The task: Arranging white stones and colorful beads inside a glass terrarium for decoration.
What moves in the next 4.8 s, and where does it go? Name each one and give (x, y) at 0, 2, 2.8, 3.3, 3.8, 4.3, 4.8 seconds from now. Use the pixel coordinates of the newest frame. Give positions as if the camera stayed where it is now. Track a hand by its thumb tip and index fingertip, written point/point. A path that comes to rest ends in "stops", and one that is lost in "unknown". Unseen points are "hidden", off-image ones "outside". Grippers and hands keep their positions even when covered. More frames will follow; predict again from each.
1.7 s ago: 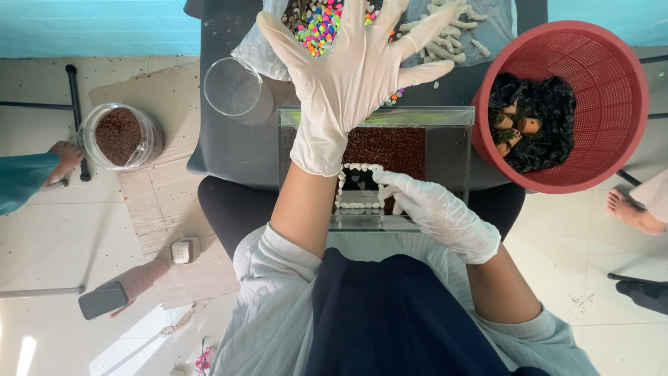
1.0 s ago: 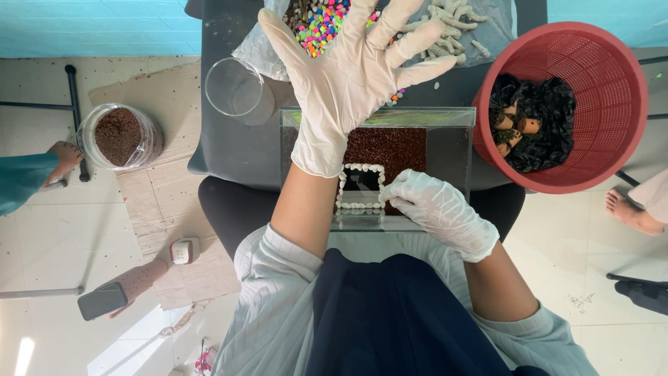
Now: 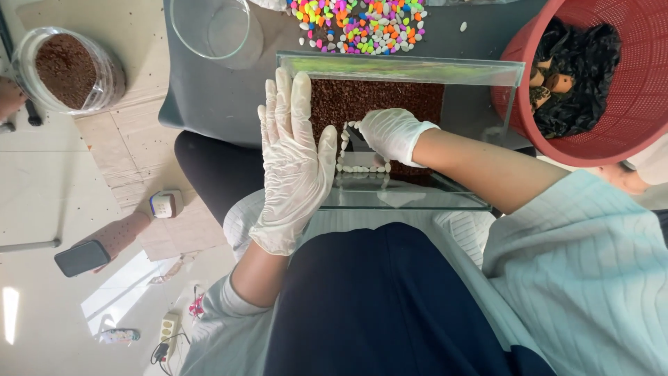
glass terrarium tank: (397, 131) (402, 130) (402, 130) (398, 135) (391, 145) (389, 153) (388, 154)
left hand: (331, 127)/(302, 78) (343, 129)/(310, 81) (343, 127)/(312, 80) (327, 132)/(296, 77) (269, 42)/(292, 25) (306, 10)/outside (309, 1)/outside
right hand: (364, 137)/(355, 118) (381, 126)/(376, 138) (370, 138)/(362, 135) (386, 160)/(395, 165) (438, 88)/(452, 48) (442, 83)/(453, 71) (440, 87)/(446, 70)

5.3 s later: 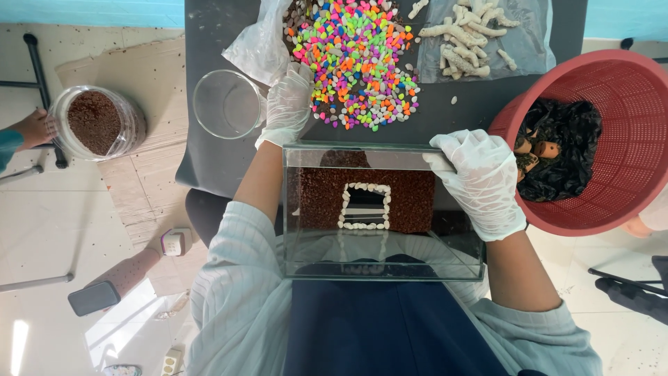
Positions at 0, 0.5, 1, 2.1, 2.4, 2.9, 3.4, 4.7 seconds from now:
left hand: (309, 81)/(304, 73) (321, 99)/(324, 90) (294, 119)/(301, 131) (317, 111)/(321, 111) (319, 115)/(321, 114) stops
right hand: (425, 150)/(439, 141) (427, 160)/(435, 148) (426, 170)/(434, 154) (376, 82)/(384, 88) (379, 65)/(367, 68) (371, 65)/(357, 61) (349, 88)/(318, 80) (415, 61)/(399, 74)

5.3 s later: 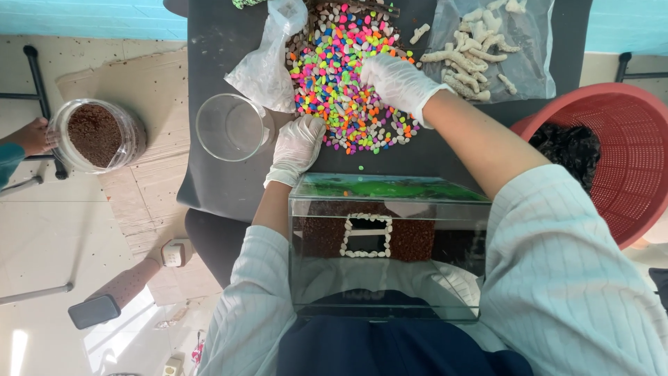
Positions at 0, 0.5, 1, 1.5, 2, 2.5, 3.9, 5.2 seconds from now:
right hand: (388, 86)/(379, 90) (380, 119)/(379, 128) (423, 116)/(422, 117) (406, 96)/(403, 98) (398, 160)/(400, 169) (369, 110)/(319, 108) (366, 94)/(344, 99) (355, 78)/(326, 80)

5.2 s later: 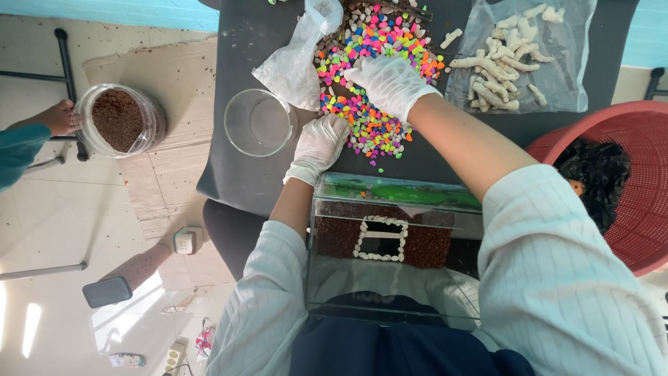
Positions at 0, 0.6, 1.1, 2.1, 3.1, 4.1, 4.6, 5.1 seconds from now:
glass terrarium tank: (402, 249) (402, 249) (402, 249) (407, 234) stops
left hand: (344, 131)/(343, 131) (344, 132)/(341, 135) (340, 127)/(339, 129) (346, 229)/(345, 240) (349, 229)/(359, 208) (348, 230)/(359, 231) (352, 234)/(359, 227) (339, 235)/(376, 229)
right hand: (382, 78)/(352, 79) (367, 65)/(360, 70) (422, 103)/(423, 127) (402, 243)/(400, 249) (404, 253)/(401, 248) (406, 252)/(399, 243) (400, 251)/(399, 245) (363, 253)/(386, 261)

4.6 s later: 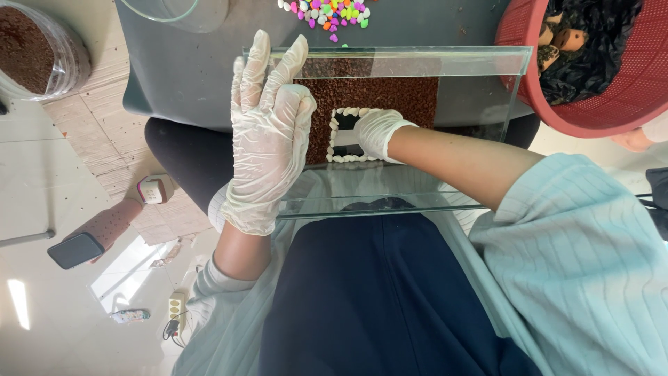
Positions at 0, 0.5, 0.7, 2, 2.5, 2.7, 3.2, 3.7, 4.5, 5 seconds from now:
small white stone: hidden hidden hidden hidden (330, 111) (343, 118) hidden hidden hidden hidden
left hand: (306, 94)/(316, 88) (297, 112)/(335, 81) (315, 109)/(324, 70) (333, 110)/(332, 71) (326, 110)/(331, 71) (329, 108)/(329, 68) (328, 108)/(330, 65) (328, 108)/(331, 68) (329, 109)/(336, 71) (331, 108)/(339, 71)
right hand: (381, 152)/(379, 147) (330, 134)/(359, 144) (342, 121)/(334, 133) (337, 117)/(331, 123) (341, 115)/(331, 129) (357, 116)/(351, 133) (364, 134)/(386, 125) (385, 141)/(379, 141) (389, 132)/(378, 123) (380, 148)/(378, 150)

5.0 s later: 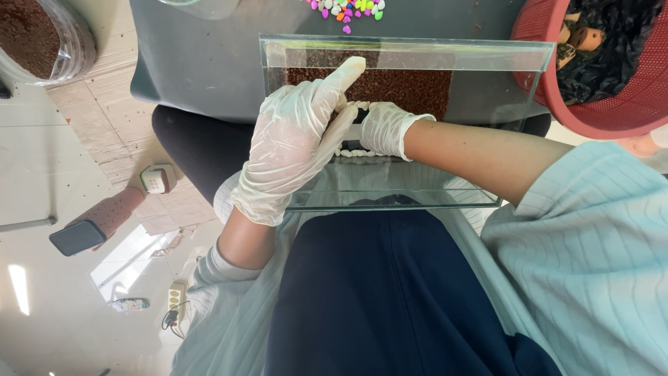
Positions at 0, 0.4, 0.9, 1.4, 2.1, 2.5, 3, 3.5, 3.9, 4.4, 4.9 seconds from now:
left hand: (344, 100)/(354, 60) (346, 100)/(355, 61) (346, 98)/(357, 60) (346, 99)/(359, 60) (346, 99)/(362, 64) (347, 98)/(361, 61) (349, 98)/(361, 63) (349, 99)/(363, 63) (347, 100)/(363, 64) (342, 105)/(361, 60) (353, 109)/(349, 115)
right hand: (387, 145)/(384, 146) (382, 138)/(373, 124) (390, 145)/(381, 144) (392, 145)/(376, 141) (391, 149)/(383, 144) (391, 151)/(374, 139) (401, 106)/(391, 100) (394, 135)/(387, 129) (398, 138)/(389, 132) (367, 143)/(383, 141) (353, 203)/(382, 192)

